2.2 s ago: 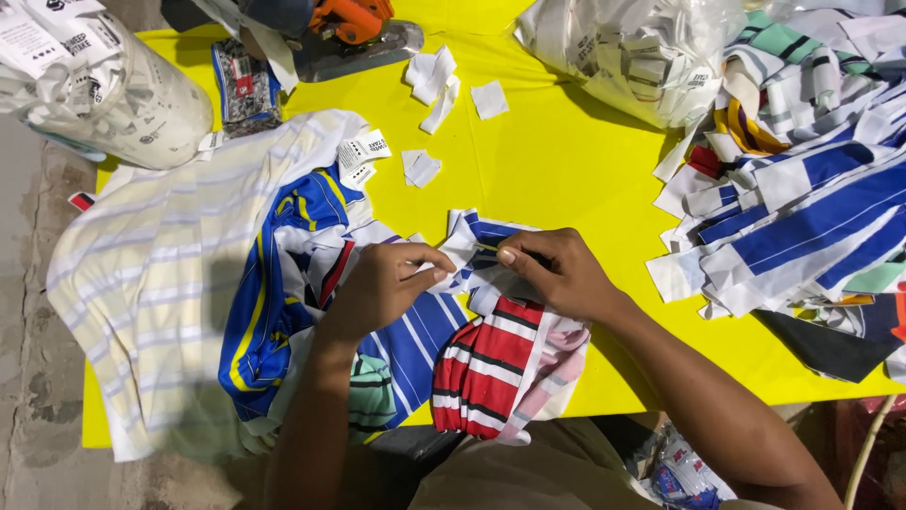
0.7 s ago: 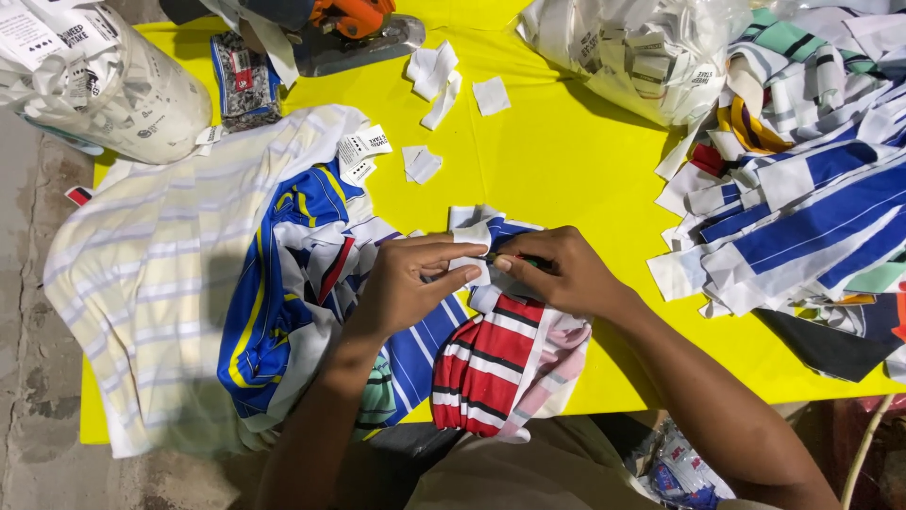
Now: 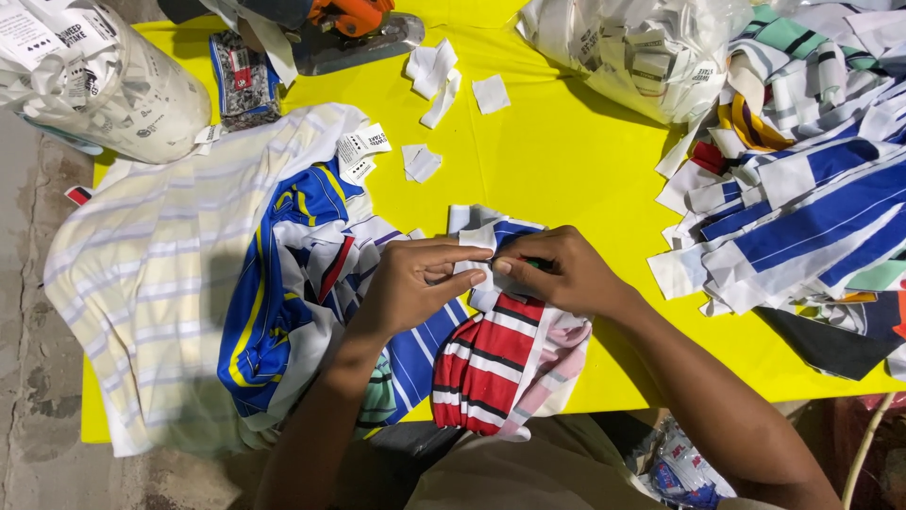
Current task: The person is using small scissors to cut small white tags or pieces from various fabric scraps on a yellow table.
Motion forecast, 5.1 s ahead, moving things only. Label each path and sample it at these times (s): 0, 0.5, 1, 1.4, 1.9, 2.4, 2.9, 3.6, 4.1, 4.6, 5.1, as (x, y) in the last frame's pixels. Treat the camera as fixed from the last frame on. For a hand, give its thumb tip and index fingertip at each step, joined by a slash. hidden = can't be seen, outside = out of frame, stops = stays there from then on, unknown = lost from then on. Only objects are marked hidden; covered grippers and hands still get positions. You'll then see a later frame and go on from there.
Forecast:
small thread snips: (515, 261) (521, 264) (520, 265) (522, 263) (528, 265) (527, 261) (526, 259) (549, 226) (531, 218) (561, 223) (561, 223)
wide blue fabric strip with white edges: (495, 237) (497, 237) (499, 235) (501, 234) (505, 234) (505, 233) (501, 233) (494, 242) (530, 264) (457, 222) (494, 276)
left hand: (483, 273)/(492, 250) (489, 278)/(501, 254) (486, 283)/(497, 256) (485, 283)/(496, 250) (488, 286)/(500, 248) (490, 282)/(498, 240) (488, 282)/(498, 238) (443, 234)/(450, 207) (519, 285)/(496, 278) (382, 166)/(385, 186) (416, 215)/(419, 224)
right hand: (500, 261)/(489, 271) (500, 266)/(493, 279) (497, 268)/(496, 283) (504, 269)/(493, 276) (504, 269)/(495, 277) (512, 264)/(495, 270) (514, 265)/(497, 262) (529, 234)/(524, 226) (537, 271)/(510, 212) (518, 290)/(497, 279) (579, 349)/(562, 335)

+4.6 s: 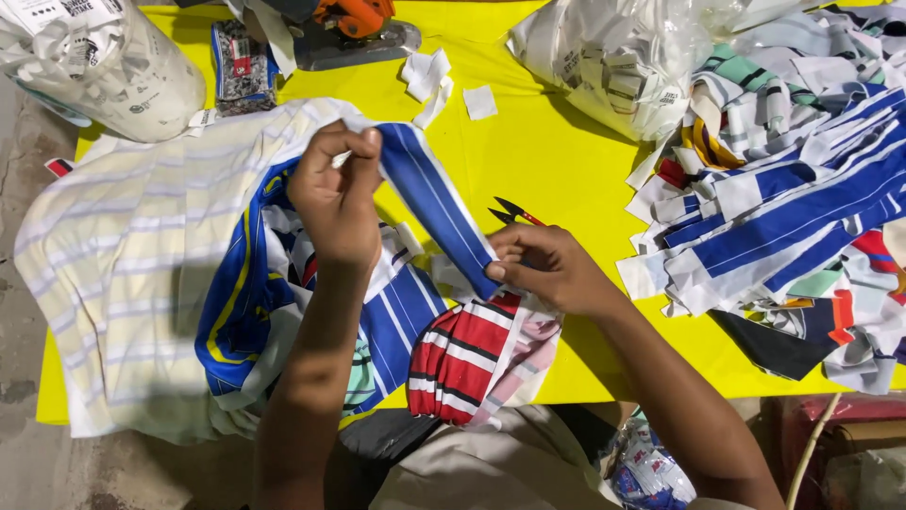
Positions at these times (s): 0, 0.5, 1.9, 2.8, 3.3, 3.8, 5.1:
wide blue fabric strip with white edges: (437, 207) (469, 261) (827, 210) (785, 217) stops
narrow blue and white fabric strip: (450, 278) (450, 278) (450, 278) (475, 276) (490, 275) (479, 275) (477, 227)
left hand: (372, 140)/(373, 159) (399, 195)/(402, 203) (728, 285)/(712, 293) (551, 301)/(565, 274) (522, 265)/(527, 260) (485, 259)/(495, 254) (445, 179)/(457, 182)
right hand: (491, 269)/(472, 257) (543, 315)/(528, 301) outside (617, 221)/(609, 192) (545, 225)/(537, 200) (539, 229)/(533, 211) (502, 254)/(506, 242)

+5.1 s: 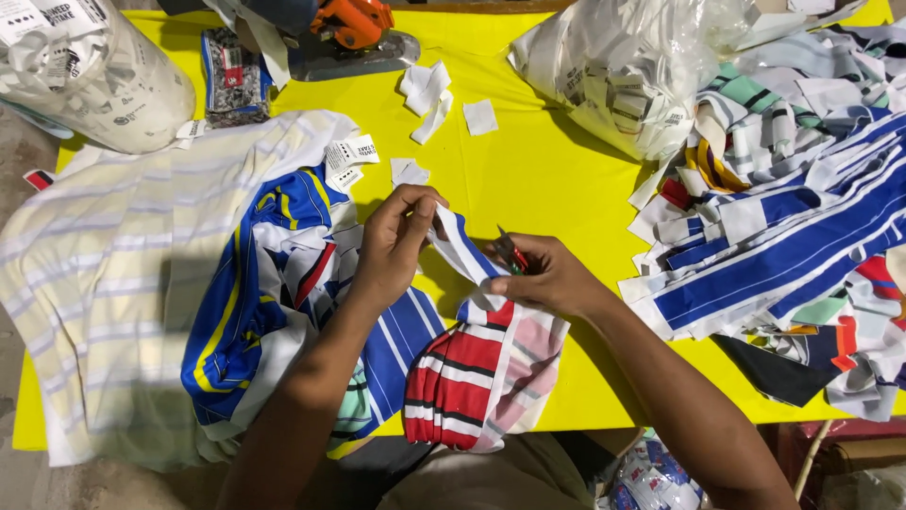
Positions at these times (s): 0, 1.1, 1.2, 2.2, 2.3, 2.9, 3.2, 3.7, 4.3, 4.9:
small thread snips: (514, 251) (518, 237) (528, 227) (546, 223) (536, 228) (530, 238) (544, 229) (551, 221) (561, 231) (587, 218)
narrow blue and white fabric strip: (462, 251) (416, 232) (434, 230) (479, 247) (480, 254) (472, 257) (478, 264) (481, 282) (481, 268) (504, 255)
left hand: (426, 206)/(439, 208) (330, 204)/(353, 201) (358, 197)/(378, 206) (487, 256)/(498, 233) (493, 255)/(492, 245) (475, 226)/(455, 273) (474, 240)/(486, 246) (480, 261)/(494, 257) (478, 243)/(493, 235) (487, 256)/(505, 217)
right hand: (486, 284)/(489, 271) (493, 260)/(501, 261) (501, 243)/(504, 243) (522, 241)/(514, 229) (510, 248)/(501, 230) (489, 261)/(484, 234) (509, 249)/(508, 233) (519, 234)/(513, 228) (512, 242)/(512, 233) (535, 230)/(533, 226)

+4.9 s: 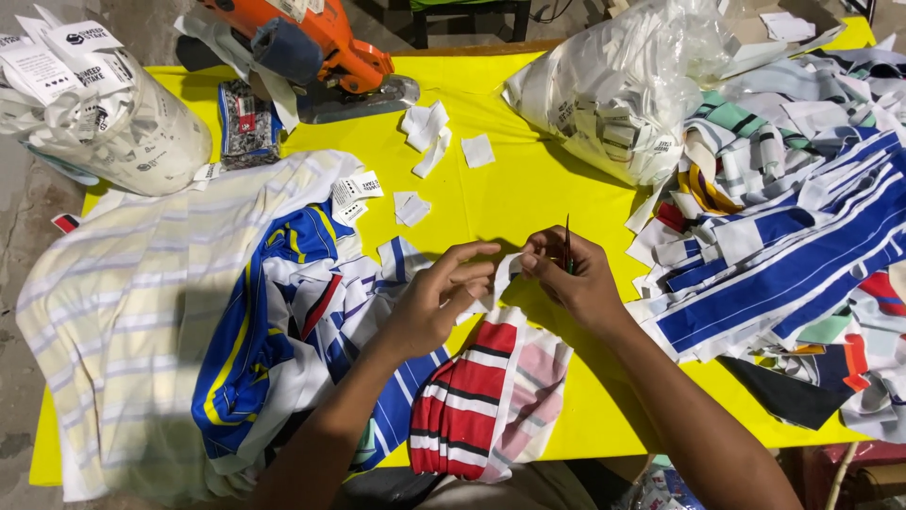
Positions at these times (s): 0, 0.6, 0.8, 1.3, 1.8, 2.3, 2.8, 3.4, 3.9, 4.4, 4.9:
small thread snips: (568, 248) (570, 253) (569, 254) (565, 253) (562, 246) (543, 259) (527, 276) (528, 282) stops
narrow blue and white fabric strip: (495, 285) (497, 290) (497, 293) (498, 299) (501, 301) (486, 295) (470, 299) (461, 300) (480, 285) stops
small white fabric piece: hidden (510, 276) (508, 278) (508, 279) (509, 267) (492, 259) (483, 268) (476, 256) (487, 261) stops
left hand: (479, 286)/(496, 247) (480, 292)/(517, 295) (482, 289)/(517, 298) (486, 294)/(513, 298) (495, 313)/(516, 274) (475, 300)/(492, 263) (479, 288)/(489, 265) (478, 279)/(486, 254) (488, 290)/(497, 263) stops
right hand: (526, 259)/(525, 255) (522, 268)/(523, 275) (522, 268)/(522, 275) (518, 268)/(520, 275) (519, 257)/(521, 262) (520, 268)/(512, 249) (515, 303)/(504, 291) (511, 293)/(497, 281) (505, 289)/(487, 276) (507, 288)/(487, 275) (500, 291)/(479, 273)

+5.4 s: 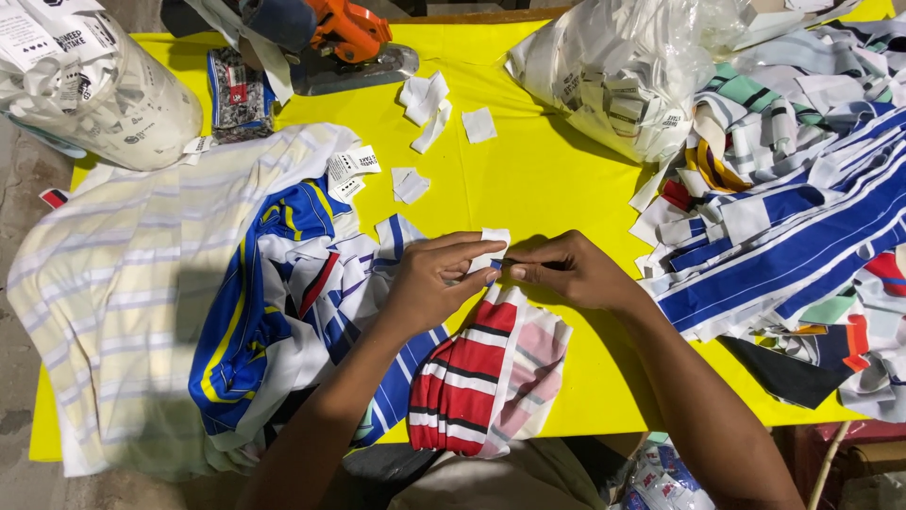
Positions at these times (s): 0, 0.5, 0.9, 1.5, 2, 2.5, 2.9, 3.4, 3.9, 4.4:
narrow blue and white fabric strip: (488, 266) (490, 268) (491, 276) (495, 285) (495, 289) (496, 290) (496, 290) (494, 287) (438, 281) (438, 281)
small white fabric piece: (494, 241) (496, 241) (499, 244) (501, 248) (504, 252) (507, 254) (506, 253) (497, 246) (417, 191) (414, 187)
left hand: (494, 271)/(504, 242) (495, 272)/(505, 244) (495, 275)/(507, 247) (496, 278)/(510, 249) (499, 280)/(514, 251) (499, 286)/(515, 256) (498, 283)/(514, 253) (493, 274)/(509, 247) (415, 208)/(428, 192) (398, 191)/(413, 182)
right hand: (506, 266)/(484, 251) (508, 267)/(483, 250) (503, 271)/(480, 256) (502, 275)/(482, 270) (498, 276)/(502, 297) (494, 280)/(523, 305) (497, 278)/(525, 303) (512, 274)/(490, 262) (514, 271)/(492, 252) (515, 275)/(493, 255)

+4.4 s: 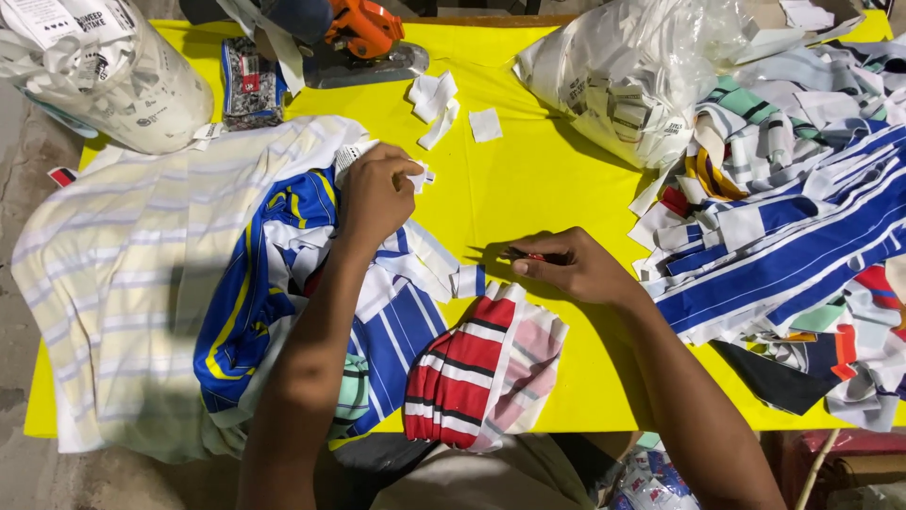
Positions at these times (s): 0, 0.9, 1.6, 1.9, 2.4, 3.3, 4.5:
small thread snips: (532, 255) (538, 245) (575, 224) (572, 230) (579, 227) (555, 237) (544, 256)
narrow blue and white fabric strip: (440, 269) (502, 242) (384, 194) (430, 234) (440, 239) (420, 229) (419, 225)
left hand: (403, 181)/(418, 173) (493, 226)/(494, 210) (209, 146)/(207, 134) (396, 174)/(347, 138) (485, 250)/(485, 255) (504, 276)/(519, 268) (499, 269)/(513, 244)
right hand: (515, 265)/(494, 245) (503, 275)/(501, 264) (544, 248)/(543, 238) (544, 253)/(541, 243) (551, 253)/(545, 238) (536, 251)/(526, 242) (528, 261)/(508, 256)

